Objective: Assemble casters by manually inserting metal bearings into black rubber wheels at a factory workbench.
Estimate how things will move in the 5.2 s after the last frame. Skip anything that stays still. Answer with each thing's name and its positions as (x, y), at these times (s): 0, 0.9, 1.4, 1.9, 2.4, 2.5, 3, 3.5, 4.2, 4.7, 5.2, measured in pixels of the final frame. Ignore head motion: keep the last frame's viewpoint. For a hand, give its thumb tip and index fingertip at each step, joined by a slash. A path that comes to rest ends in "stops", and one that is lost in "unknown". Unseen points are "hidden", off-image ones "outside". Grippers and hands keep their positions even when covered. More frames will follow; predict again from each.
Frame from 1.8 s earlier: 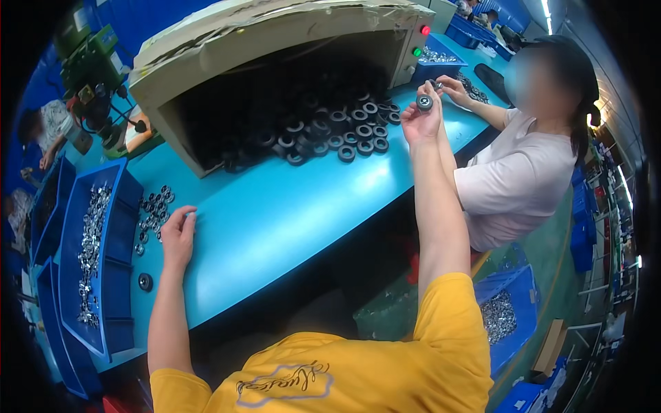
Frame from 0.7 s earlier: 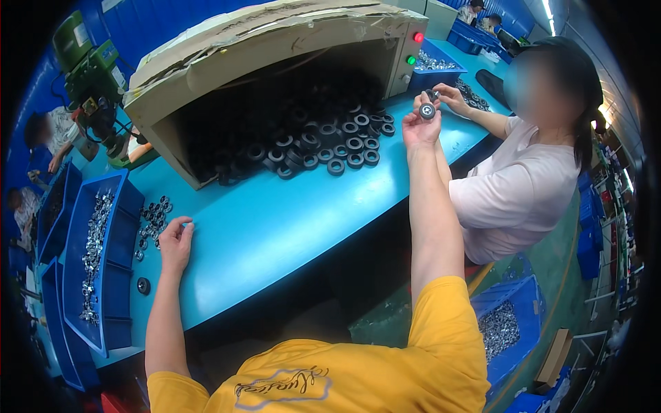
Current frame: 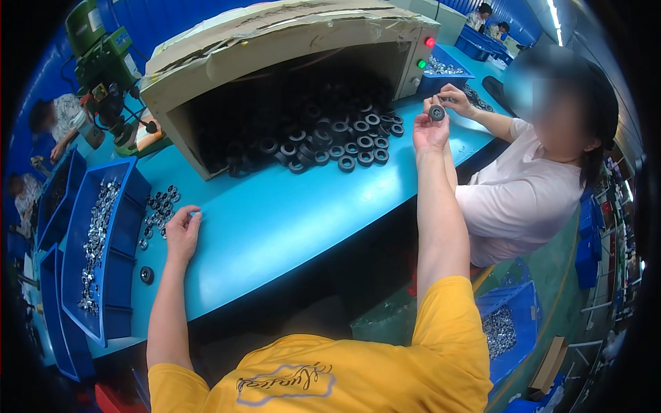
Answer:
black rubber wheel with metal bearing: (437, 113) (432, 112) (436, 108) (434, 110) (438, 112) (440, 110) (451, 111) (450, 113) (447, 113) (442, 104) (442, 104)
right hand: (447, 110)/(437, 101) (450, 113)/(435, 107) (428, 108)/(440, 101) (428, 111)/(440, 104) (431, 111)/(442, 103) (432, 110)/(443, 104) (437, 108)/(445, 105) (435, 109)/(442, 106) (434, 108)/(441, 105) (421, 113)/(425, 110) (408, 130)/(411, 127)

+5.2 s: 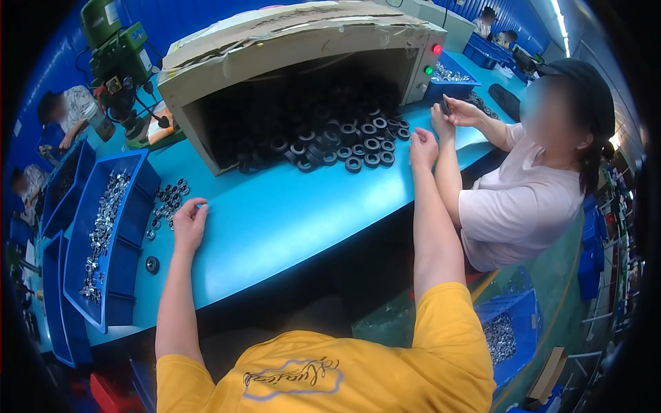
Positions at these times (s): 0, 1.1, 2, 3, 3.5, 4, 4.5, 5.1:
black rubber wheel with metal bearing: (445, 106) (445, 106) (445, 106) (445, 106) (445, 106) (464, 115) (461, 118) (187, 198)
left hand: (204, 208)/(204, 205) (204, 208)/(203, 206) (202, 208)/(202, 206) (201, 208)/(202, 205) (201, 209)/(202, 206) (202, 208)/(203, 205) (203, 206)/(204, 204) (176, 200)/(199, 202)
right hand: (413, 134)/(416, 131) (415, 131)/(416, 130) (418, 127)/(413, 131) (419, 126)/(414, 132) (422, 108)/(440, 102) (437, 109)/(458, 111) (439, 113)/(459, 114) (201, 211)/(200, 186)

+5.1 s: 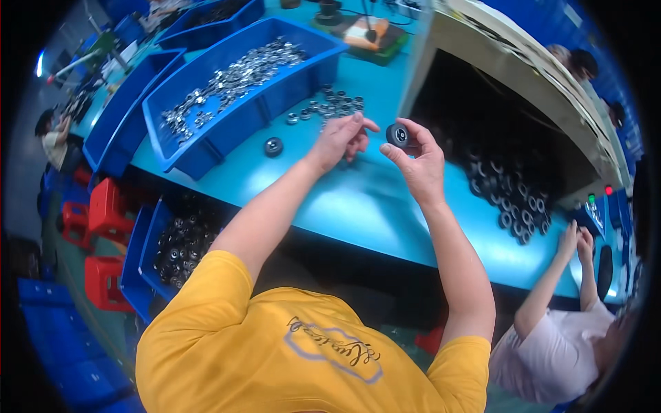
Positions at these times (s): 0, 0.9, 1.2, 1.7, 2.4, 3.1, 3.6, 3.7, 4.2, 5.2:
black rubber wheel with metal bearing: (398, 134) (366, 125) (366, 126) (366, 128) (374, 127) (369, 126) stops
left hand: (360, 116)/(375, 135) (363, 116)/(382, 127) (361, 116)/(382, 127) (362, 116)/(383, 127) (371, 129)/(381, 129) (365, 120)/(383, 130) stops
right hand: (380, 149)/(395, 126) (361, 147)/(371, 118) (360, 148)/(369, 118) (358, 149)/(370, 123) (362, 144)/(376, 119) stops

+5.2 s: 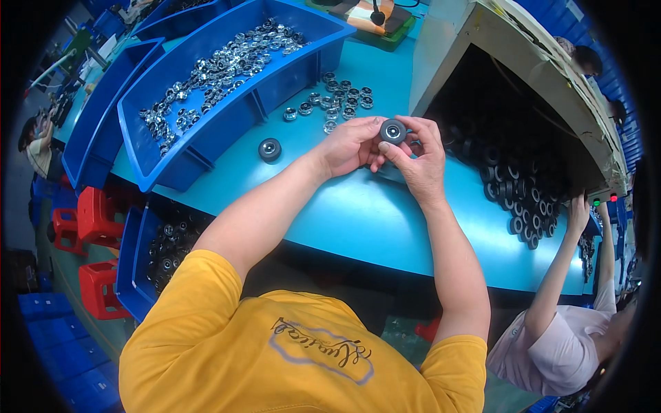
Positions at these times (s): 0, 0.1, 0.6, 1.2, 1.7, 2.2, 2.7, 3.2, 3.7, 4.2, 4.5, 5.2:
black rubber wheel with metal bearing: (393, 131) (392, 131) (384, 132) hidden hidden (402, 140) (403, 143) (405, 136) (395, 118) (389, 119) (401, 135) (397, 145)
black rubber wheel ring: hidden hidden hidden hidden (463, 142) (416, 140) (415, 148) (412, 144) (408, 139) (409, 139) hidden hidden
left hand: (380, 119)/(400, 131) (378, 117)/(400, 130) (372, 120)/(390, 121) (322, 122)/(313, 112) (316, 132)/(307, 100) (407, 157)/(412, 113) (405, 160)/(417, 116) (406, 154)/(407, 128) (380, 109)/(401, 124) (372, 105)/(399, 128) (384, 114)/(406, 144) (395, 127)/(392, 148)
right hand: (381, 149)/(396, 121) (381, 148)/(395, 120) (379, 146)/(394, 120) (482, 135)/(484, 137) (455, 139)/(465, 135) (418, 140)/(419, 131) (418, 134)/(404, 136) (422, 130)/(406, 136) (428, 126)/(410, 131) (415, 134)/(414, 133) (414, 132)/(412, 124) (408, 135)/(400, 142)

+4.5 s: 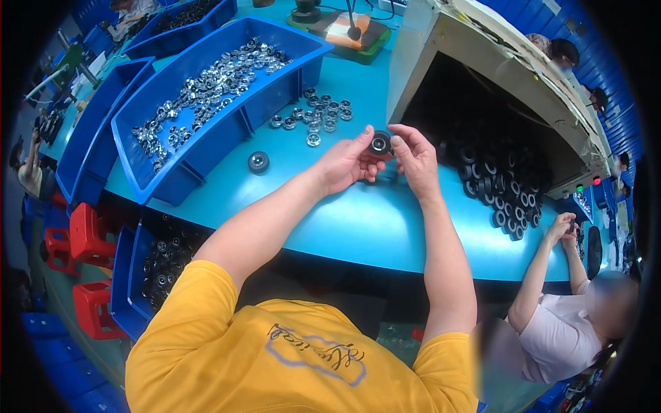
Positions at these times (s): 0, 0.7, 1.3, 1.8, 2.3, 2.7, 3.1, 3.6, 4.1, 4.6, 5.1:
black rubber wheel with metal bearing: (380, 142) (376, 152) (278, 156) (253, 166) (232, 176) stops
black rubber wheel ring: hidden hidden (389, 148) (390, 149) (343, 164) (293, 176) (288, 185) (297, 193) (360, 152) stops
silver metal bearing: (313, 139) (313, 139) (313, 139) (313, 139) (313, 139) (313, 139) (316, 143) (344, 152) (384, 157) (390, 143) (390, 144)
left hand: (363, 124)/(385, 150) (374, 135)/(372, 155) (283, 165)/(277, 152) (268, 188)/(268, 177) (333, 162)/(342, 151) (283, 177)/(294, 158) (272, 187)/(292, 165) (285, 199)/(301, 169) (367, 177)/(368, 140) (367, 173)/(372, 135) (364, 171)/(366, 137)
right hand: (392, 139)/(390, 131) (386, 142)/(380, 149) (397, 139)/(399, 139) (387, 154)/(392, 143) (340, 175)/(349, 157) (303, 181)/(304, 162) (319, 155)/(322, 138) (341, 157)/(346, 144) (380, 161)/(384, 144) (391, 148)/(389, 131) (389, 151)/(390, 134)

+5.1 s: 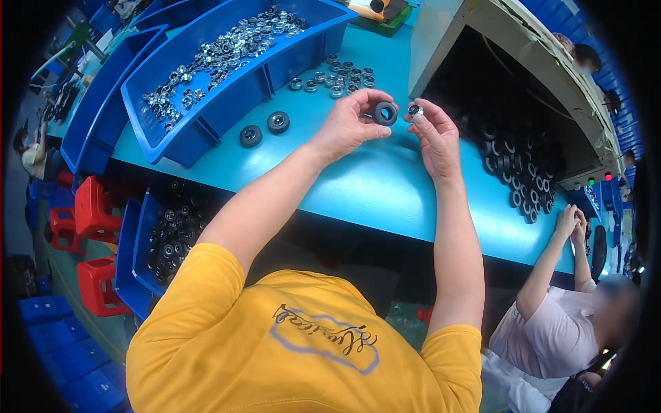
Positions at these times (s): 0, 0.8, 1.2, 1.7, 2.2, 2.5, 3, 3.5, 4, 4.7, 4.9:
black rubber wheel ring: (385, 114) (378, 113) (379, 109) (391, 116) (395, 119) (393, 119) (386, 118) (386, 121) (394, 115) (399, 128) (396, 127)
silver metal bearing: (415, 110) (400, 117) (404, 115) (408, 119) (400, 121) (399, 122) (387, 120) (388, 123) (395, 117) (399, 130) (397, 128)
left hand: (389, 135)/(392, 102) (381, 132)/(387, 101) (382, 129)/(388, 98) (393, 137)/(401, 104) (395, 135)/(402, 107) (397, 127)/(402, 110) (390, 119)/(398, 111) (390, 122)/(398, 115) (397, 119)/(405, 108) (399, 145)/(405, 116) (397, 142)/(406, 115)
right hand: (414, 117)/(415, 102) (399, 128)/(402, 111) (404, 124)/(407, 107) (406, 128)/(411, 113) (397, 129)/(404, 118) (397, 131)/(402, 117) (393, 131)/(395, 111) (392, 136)/(392, 115) (403, 121)/(398, 114) (401, 125)/(399, 122) (399, 124)/(396, 122)

